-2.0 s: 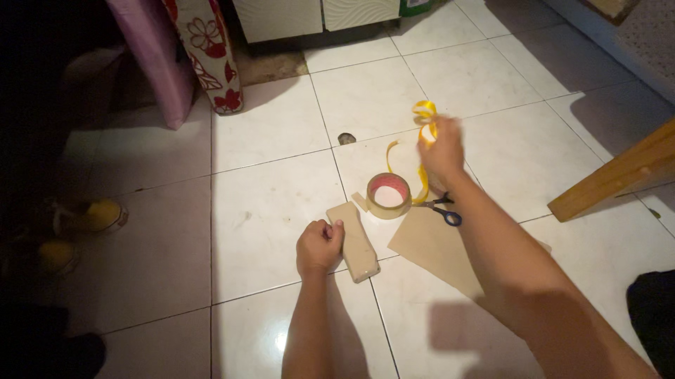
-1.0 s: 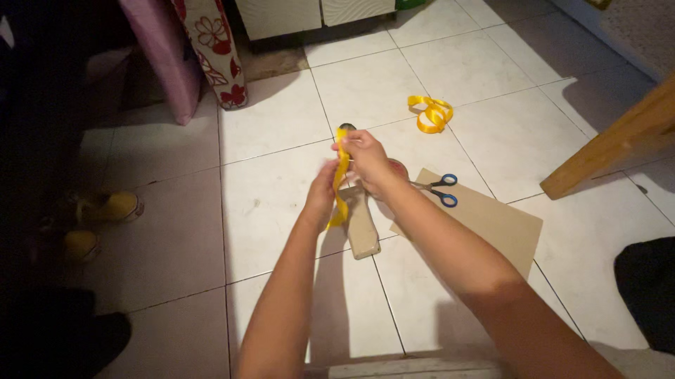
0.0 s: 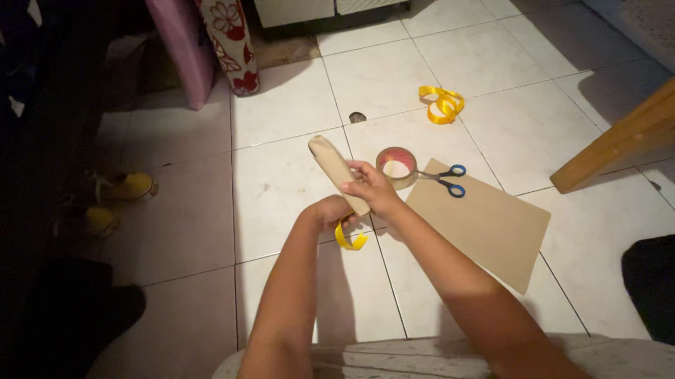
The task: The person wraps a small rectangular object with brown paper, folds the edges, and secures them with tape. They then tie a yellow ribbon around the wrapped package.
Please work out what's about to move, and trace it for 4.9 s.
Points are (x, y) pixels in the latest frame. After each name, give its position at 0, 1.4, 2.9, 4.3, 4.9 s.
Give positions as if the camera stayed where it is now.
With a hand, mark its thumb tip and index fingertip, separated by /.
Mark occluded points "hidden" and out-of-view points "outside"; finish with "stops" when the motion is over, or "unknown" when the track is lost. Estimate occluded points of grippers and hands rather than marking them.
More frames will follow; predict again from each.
brown paper-wrapped package: (339, 175) (341, 190) stops
short yellow ribbon strip: (346, 238) (353, 208) (344, 171) (348, 175) (344, 178)
left hand: (362, 204)/(363, 210) (336, 183)/(337, 193) (325, 167)/(325, 166) (341, 176)/(343, 173) (352, 178)/(348, 178)
right hand: (345, 187)/(346, 166) (381, 211)/(386, 203) (352, 156)/(346, 157) (345, 170)/(349, 167) (350, 173)/(348, 170)

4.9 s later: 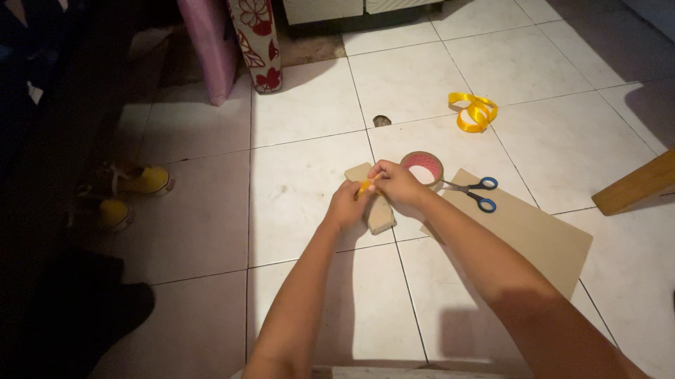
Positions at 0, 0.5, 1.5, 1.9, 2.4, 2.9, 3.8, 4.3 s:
left hand: (373, 187)/(369, 187) (342, 182)/(354, 182) (369, 199)/(364, 195) (361, 198)/(360, 202) (354, 175)/(368, 182) (359, 187)/(360, 180) (370, 196)/(361, 186) (359, 186)/(349, 186)
right hand: (372, 182)/(369, 178) (390, 174)/(387, 175) (377, 174)/(377, 179) (387, 173)/(387, 178) (380, 175)/(378, 178) (380, 180)/(376, 179) (368, 189)/(366, 185) (369, 185)/(371, 187)

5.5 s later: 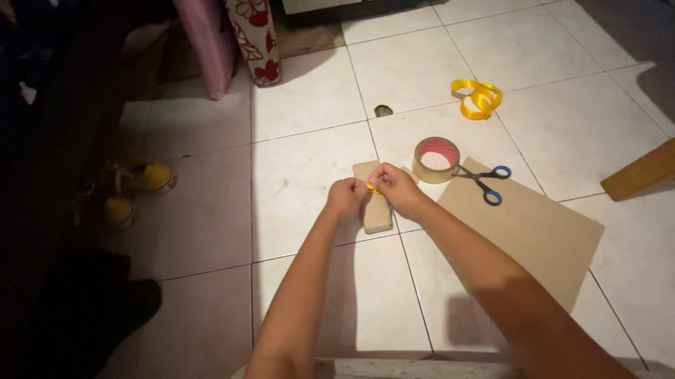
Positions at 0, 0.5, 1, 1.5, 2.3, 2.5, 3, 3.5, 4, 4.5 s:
left hand: (367, 186)/(364, 191) (365, 189)/(367, 199) (361, 185)/(361, 199) (363, 177)/(364, 187) (348, 186)/(350, 196) (347, 186)/(349, 197) (358, 189)/(346, 196) (355, 194)/(355, 185) (348, 174)/(354, 185) (356, 175)/(355, 189)
right hand: (371, 180)/(372, 181) (375, 181)/(376, 179) (371, 191)/(374, 188) (375, 187)/(376, 188) (387, 182)/(385, 185) (387, 182)/(385, 184) (382, 173)/(384, 181) (376, 184)/(376, 185) (380, 172)/(380, 176) (375, 178)/(384, 171)

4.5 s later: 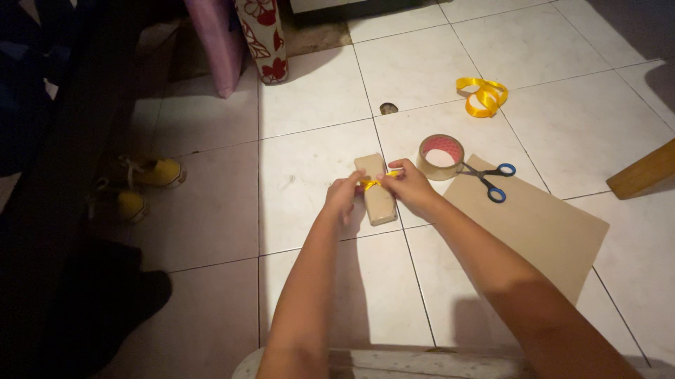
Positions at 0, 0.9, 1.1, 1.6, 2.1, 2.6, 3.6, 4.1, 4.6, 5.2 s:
left hand: (360, 173)/(359, 187) (366, 182)/(364, 180) (363, 177)/(362, 188) (334, 177)/(345, 195) (372, 196)/(356, 196) (372, 190)/(360, 186) (365, 190)/(351, 189) (376, 208)/(362, 207) (377, 211)/(359, 200) (370, 207)/(357, 217)
right hand: (380, 176)/(388, 169) (377, 191)/(380, 164) (376, 190)/(380, 165) (376, 191)/(381, 166) (386, 174)/(388, 178) (384, 172)/(386, 172) (405, 176)/(406, 152) (394, 186)/(389, 183) (384, 198)/(378, 191) (381, 202)/(383, 187)

